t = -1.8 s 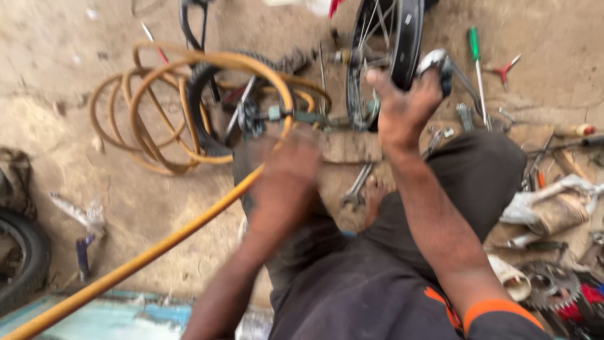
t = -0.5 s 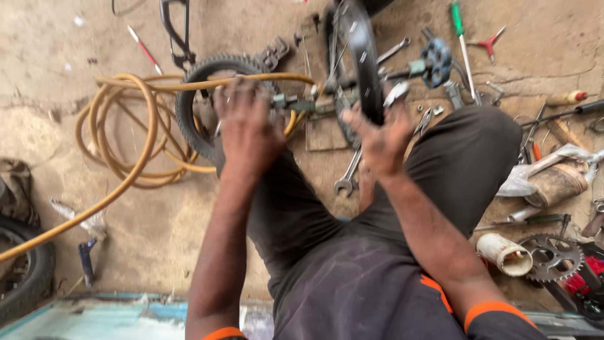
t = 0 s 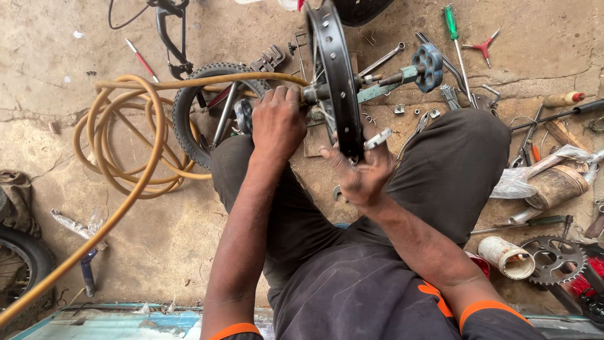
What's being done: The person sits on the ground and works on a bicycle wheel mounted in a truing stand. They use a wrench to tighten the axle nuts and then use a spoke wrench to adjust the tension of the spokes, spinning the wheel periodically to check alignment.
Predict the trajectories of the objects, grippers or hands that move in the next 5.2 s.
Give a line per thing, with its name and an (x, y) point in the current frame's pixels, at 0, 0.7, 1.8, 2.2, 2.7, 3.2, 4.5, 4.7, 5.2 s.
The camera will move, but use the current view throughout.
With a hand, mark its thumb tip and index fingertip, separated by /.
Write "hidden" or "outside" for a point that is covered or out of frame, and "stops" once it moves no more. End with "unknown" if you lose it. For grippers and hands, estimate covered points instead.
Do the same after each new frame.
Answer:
round silver spoke wrench: (377, 140) (368, 143) (453, 20) (454, 18) (485, 6) (438, 18) (489, 13) (450, 12) (454, 17)
blue truing stand handwheel: (428, 67) (428, 67) (424, 51) (428, 52) (417, 54) (418, 44) (423, 59) (422, 54) (432, 56)
left hand: (298, 108)/(294, 90) (326, 101)/(328, 111) (331, 104)/(328, 100) (337, 107)/(342, 113) (329, 105)/(331, 105) (329, 100)/(329, 92) (327, 104)/(329, 102) (324, 98)/(328, 98) (328, 96)/(328, 92)
right hand: (325, 151)/(345, 127) (329, 162)/(341, 138) (426, 38)/(428, 31) (445, 24)/(435, 43) (449, 27)/(443, 14) (436, 41)/(425, 42) (450, 27)/(441, 23) (441, 42)/(438, 34) (445, 25)/(437, 48)

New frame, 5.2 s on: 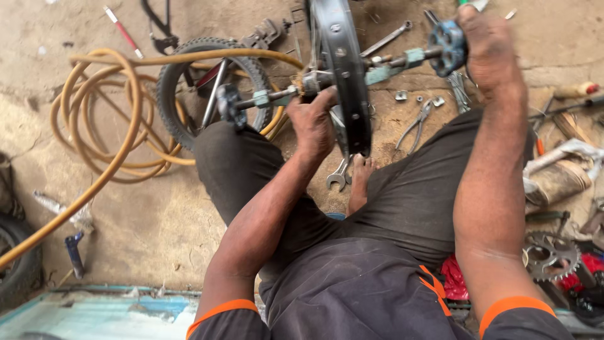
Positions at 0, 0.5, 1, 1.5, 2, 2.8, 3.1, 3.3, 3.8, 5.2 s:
black spoked bicycle wheel: (339, 76) (331, 79) (333, 77) (337, 79) (332, 79) (338, 78) (341, 77) (339, 76) (342, 75) (337, 63)
round silver spoke wrench: (477, 5) (518, 12) (464, 5) (508, 16) (466, 22) (469, 19) (470, 18) (477, 12) hidden (406, 26)
blue truing stand handwheel: (447, 47) (438, 46) (442, 46) (444, 59) (445, 60) (445, 51) (446, 53) (443, 49) (448, 49) (443, 68)
blue truing stand handwheel: (230, 106) (230, 106) (230, 106) (230, 106) (230, 106) (230, 106) (230, 106) (230, 106) (230, 106) (226, 77)
left hand: (334, 88)/(333, 83) (328, 93)/(328, 93) (328, 92)/(331, 89) (331, 99)/(324, 73) (338, 106)/(344, 97) (333, 96)/(325, 67) (332, 96)/(322, 66) (331, 92)/(328, 84) (334, 97)/(322, 67) (243, 56)/(234, 50)
right hand: (466, 14)/(455, 39) (478, 25)/(461, 28) (457, 24)/(440, 22) (468, 29)/(454, 34) (464, 53)/(456, 43) (464, 34)/(444, 44) (467, 25)/(454, 40) (472, 27)/(447, 40) (452, 26)/(442, 30) (405, 35)/(415, 47)

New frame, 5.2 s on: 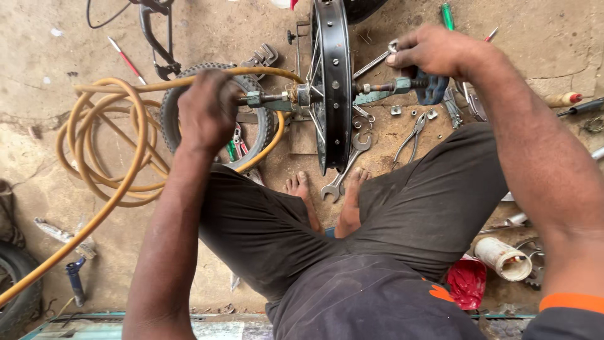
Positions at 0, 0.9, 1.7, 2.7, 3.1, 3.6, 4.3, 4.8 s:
round silver spoke wrench: (394, 47) (428, 85) (396, 58) (414, 63) (427, 92) (434, 63) (514, 52) (374, 89)
blue truing stand handwheel: (431, 85) (433, 83) (422, 97) (426, 86) (430, 95) (429, 84) stops
left hand: (241, 81)/(231, 76) (251, 76)/(242, 80) (259, 94)/(235, 74) (249, 78)/(236, 67) (259, 89)/(255, 89) (240, 73)/(226, 71) (259, 91)/(249, 72) (283, 107)/(289, 90)
right hand: (393, 56)/(404, 67) (405, 90)/(420, 86) (391, 75)/(410, 78) (400, 82)/(420, 80) (404, 103)/(422, 93) (412, 79)/(425, 71) (441, 73)/(445, 73) (362, 104)/(360, 93)

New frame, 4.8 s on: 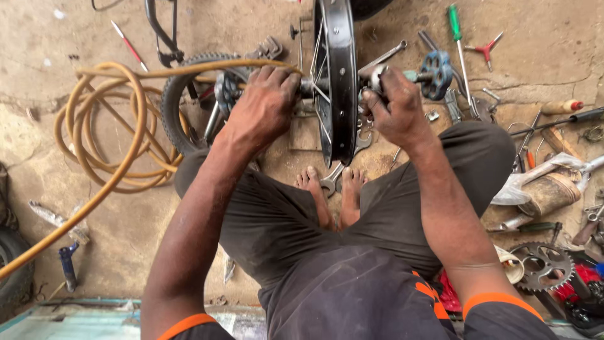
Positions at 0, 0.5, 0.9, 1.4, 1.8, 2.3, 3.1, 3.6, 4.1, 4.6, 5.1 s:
black spoked bicycle wheel: (336, 83) (336, 83) (336, 83) (336, 83) (339, 78) (337, 84) (322, 77) (309, 78) (308, 73) (314, 81) (338, 83)
round silver spoke wrench: (378, 78) (369, 77) (368, 77) (369, 70) (368, 71) (370, 76) (364, 65) (362, 67) (363, 65) (366, 71) (409, 70)
left hand: (288, 92)/(294, 75) (279, 89)/(292, 70) (281, 90)/(293, 82) (310, 91)/(303, 64) (366, 104)/(321, 47) (292, 136)/(296, 141) (324, 154)/(320, 139) (293, 115)/(282, 110) (296, 119)/(300, 111) (299, 96)/(302, 101) (312, 94)/(300, 95)
right hand: (366, 93)/(365, 81) (366, 88)/(365, 82) (365, 85)/(367, 82) (365, 81)/(368, 79) (366, 79)/(371, 75) (368, 82)/(374, 79) (360, 77)/(362, 79) (356, 79)/(360, 73) (358, 76)/(360, 70) (359, 79)/(358, 72) (407, 67)/(399, 68)

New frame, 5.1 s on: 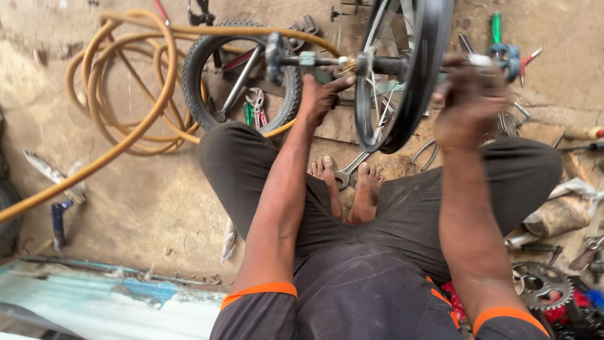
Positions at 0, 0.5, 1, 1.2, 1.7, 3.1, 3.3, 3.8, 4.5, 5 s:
black spoked bicycle wheel: (401, 66) (395, 63) (395, 65) (396, 66) (398, 65) (398, 74) (398, 74) (424, 53) (432, 50) (460, 39)
round silver spoke wrench: (479, 61) (527, 49) (491, 95) (488, 101) (470, 114) (429, 107) (375, 132) (365, 103) (350, 118) (367, 125)
left hand: (353, 77)/(338, 78) (353, 76)/(343, 76) (353, 75)/(344, 78) (353, 76)/(343, 79) (355, 75)/(342, 78) (333, 82)/(318, 87) (321, 104)/(313, 105) (347, 128)/(339, 133) (350, 120)/(342, 136) (335, 124)/(345, 125)
right hand: (478, 58)/(469, 58) (499, 46)/(469, 54) (461, 89)/(443, 93) (458, 98)/(439, 101) (443, 113)/(428, 107) (405, 124)/(403, 131) (368, 136)/(374, 127) (367, 104)/(370, 93) (355, 120)/(351, 109) (364, 126)/(368, 117)

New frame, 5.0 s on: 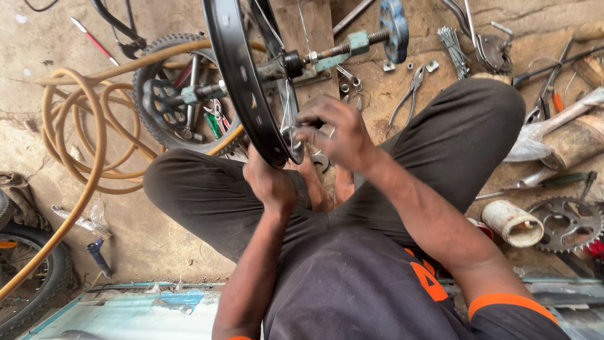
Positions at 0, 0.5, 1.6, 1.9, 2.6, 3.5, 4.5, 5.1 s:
black spoked bicycle wheel: (253, 74) (97, 194) (162, 142) (159, 159) (172, 175) (169, 165) (235, 127) (234, 130)
round silver spoke wrench: (298, 132) (263, 117) (279, 100) (279, 97) (283, 99) (281, 88) (297, 93) (295, 108)
left hand: (258, 144)/(277, 137) (249, 148)/(237, 131) (227, 98)/(216, 66) (245, 104)/(232, 71) (249, 109)/(236, 73) (243, 109)/(218, 77) (244, 48)/(221, 8) (214, 35)/(233, 8)
right hand: (294, 134)/(298, 124) (270, 125)/(245, 99) (250, 97)/(246, 89) (289, 106)/(255, 74) (256, 89)/(252, 82) (246, 85)/(262, 77) (296, 97)/(299, 87) (274, 132)/(269, 98)

